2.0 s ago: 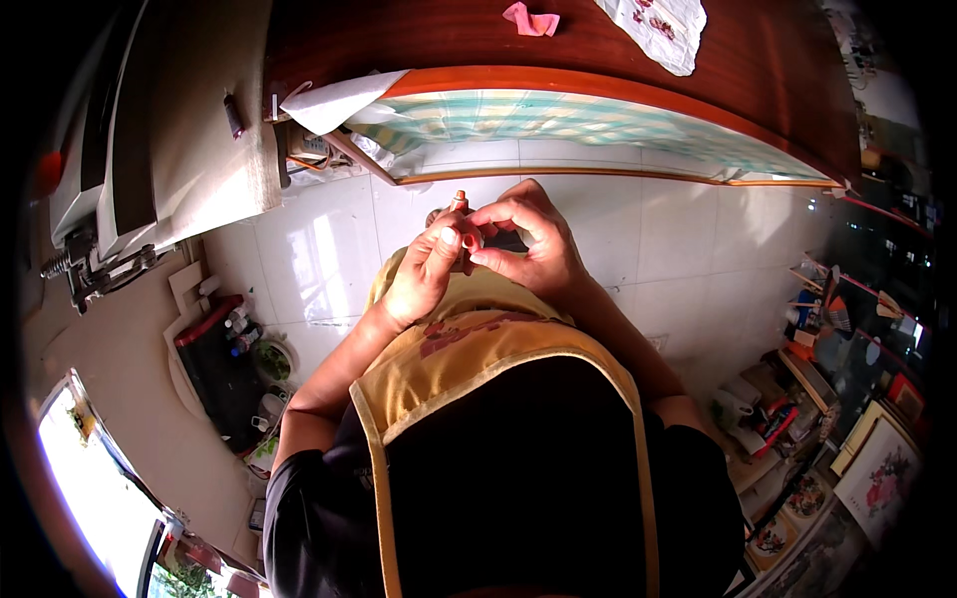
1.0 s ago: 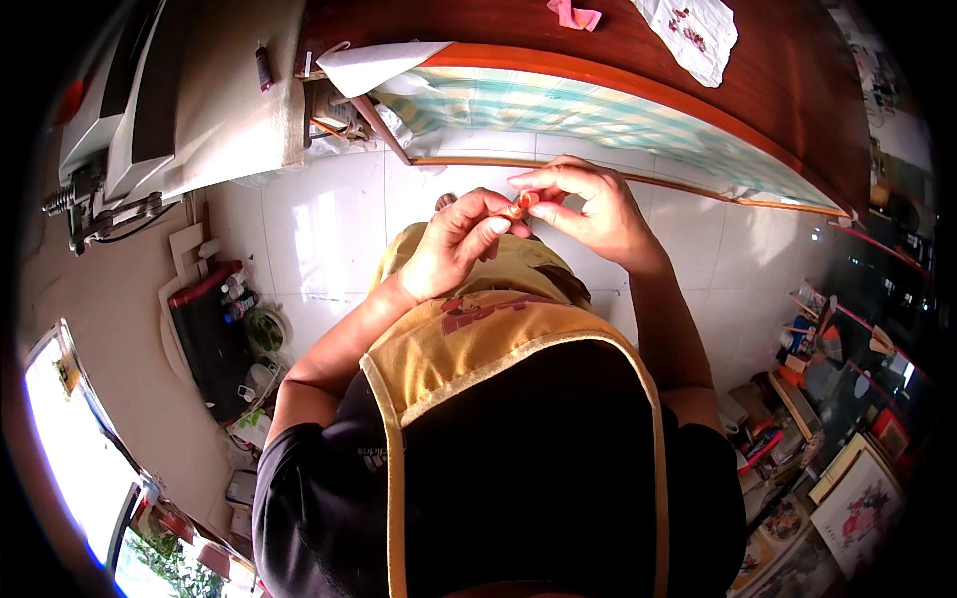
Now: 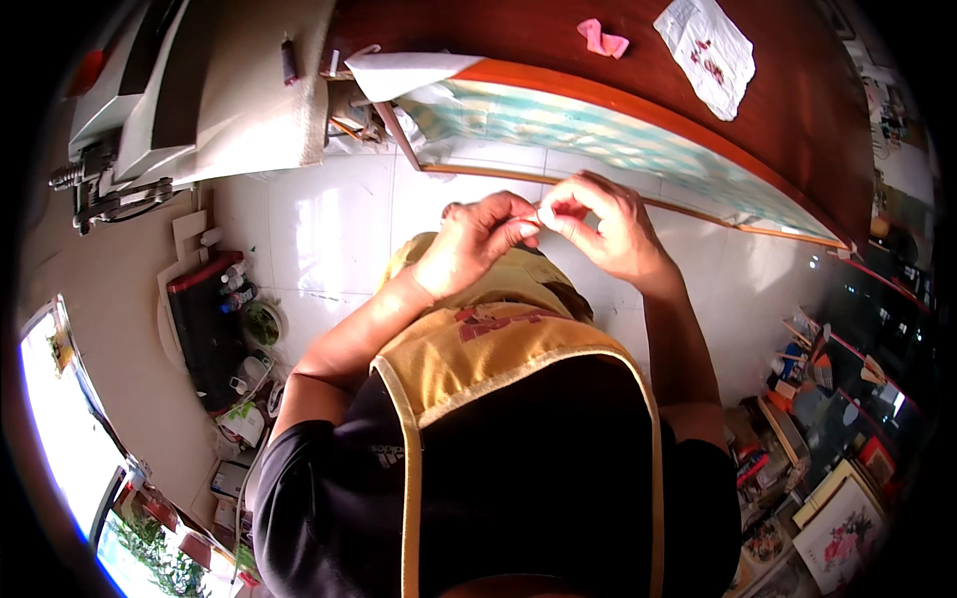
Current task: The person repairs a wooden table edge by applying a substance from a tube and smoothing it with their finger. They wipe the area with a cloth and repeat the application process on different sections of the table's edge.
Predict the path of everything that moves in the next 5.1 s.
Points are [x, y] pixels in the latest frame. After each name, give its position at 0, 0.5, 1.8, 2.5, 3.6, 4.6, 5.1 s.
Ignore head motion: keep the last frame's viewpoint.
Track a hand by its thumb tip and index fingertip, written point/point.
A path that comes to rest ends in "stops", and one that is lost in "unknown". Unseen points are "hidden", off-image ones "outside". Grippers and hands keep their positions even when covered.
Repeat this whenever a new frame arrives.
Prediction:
small repair paste tube: [526, 221] [463, 34] outside stops
left hand: [531, 227]/[534, 218] [454, 44]/[463, 38] [478, 93]/[479, 44] unknown
right hand: [553, 220]/[557, 208] [583, 174]/[594, 146] [596, 142]/[638, 109] [609, 146]/[651, 116] [595, 151]/[621, 111] [736, 146]/[741, 135] [718, 99]/[724, 80]

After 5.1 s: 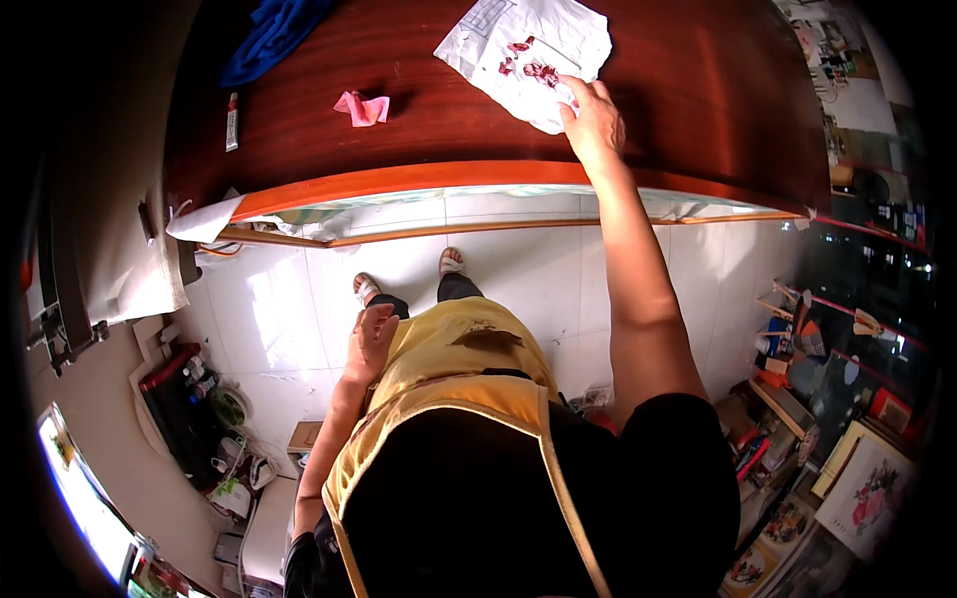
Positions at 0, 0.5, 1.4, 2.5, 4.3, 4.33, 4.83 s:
left hand: [393, 320]/[389, 308] [402, 328]/[396, 317] [397, 334]/[390, 324] [364, 287]/[373, 280] [314, 185]/[333, 176] stops
right hand: [561, 106]/[562, 80] [544, 103]/[544, 76] [521, 80]/[528, 49] [487, 133]/[454, 106] [411, 220]/[378, 175] [412, 221]/[377, 178] [424, 221]/[385, 185]

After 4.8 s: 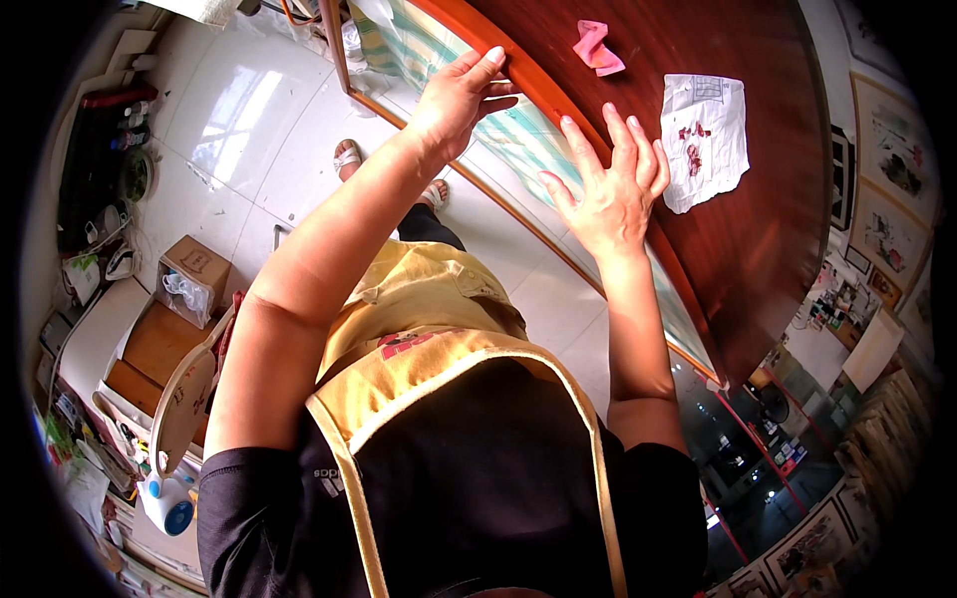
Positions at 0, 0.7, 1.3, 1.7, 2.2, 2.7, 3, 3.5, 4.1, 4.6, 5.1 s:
small pink cloth: [598, 49] [598, 49] [598, 49] [598, 49] [598, 49] [598, 49] [590, 53] [584, 104] [583, 128] [621, 33] hidden
right hand: [548, 176]/[564, 122] [544, 173]/[558, 118] [542, 166]/[562, 112] [544, 164]/[568, 113] [540, 167]/[562, 114] [607, 94]/[615, 63] [587, 54]/[590, 46] [589, 111]/[585, 95] [595, 137]/[580, 128] [607, 101]/[625, 84] [525, 173]/[566, 124]

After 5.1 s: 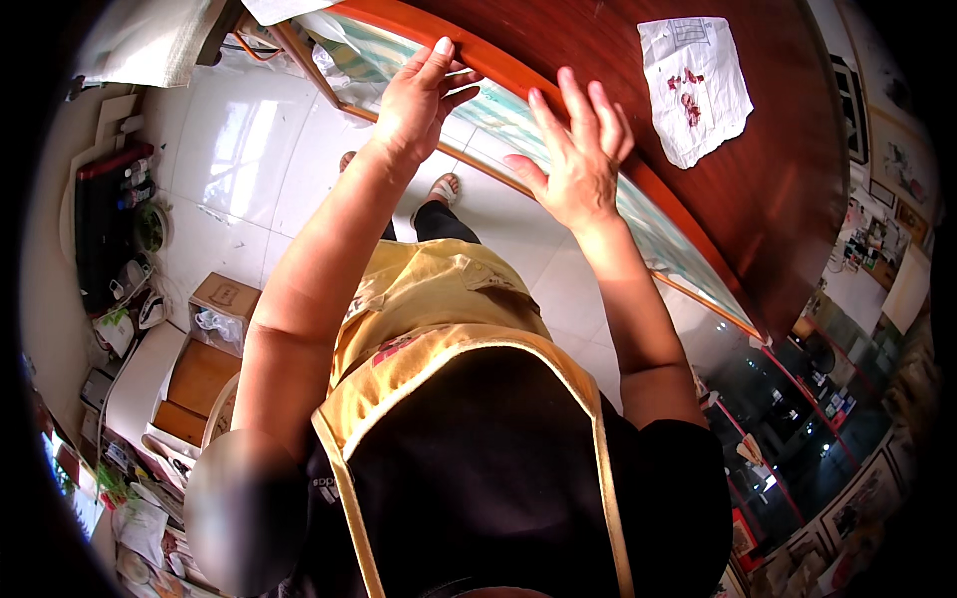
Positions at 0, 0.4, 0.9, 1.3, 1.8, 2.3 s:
left hand: [440, 44]/[462, 52] [441, 43]/[462, 51] [441, 43]/[460, 55] [437, 43]/[458, 55] [417, 58]/[447, 69] [408, 73]/[438, 80]
right hand: [506, 156]/[537, 97] [470, 157]/[495, 84] [481, 163]/[542, 85] [494, 165]/[581, 97] outside [576, 4]/[583, 12]

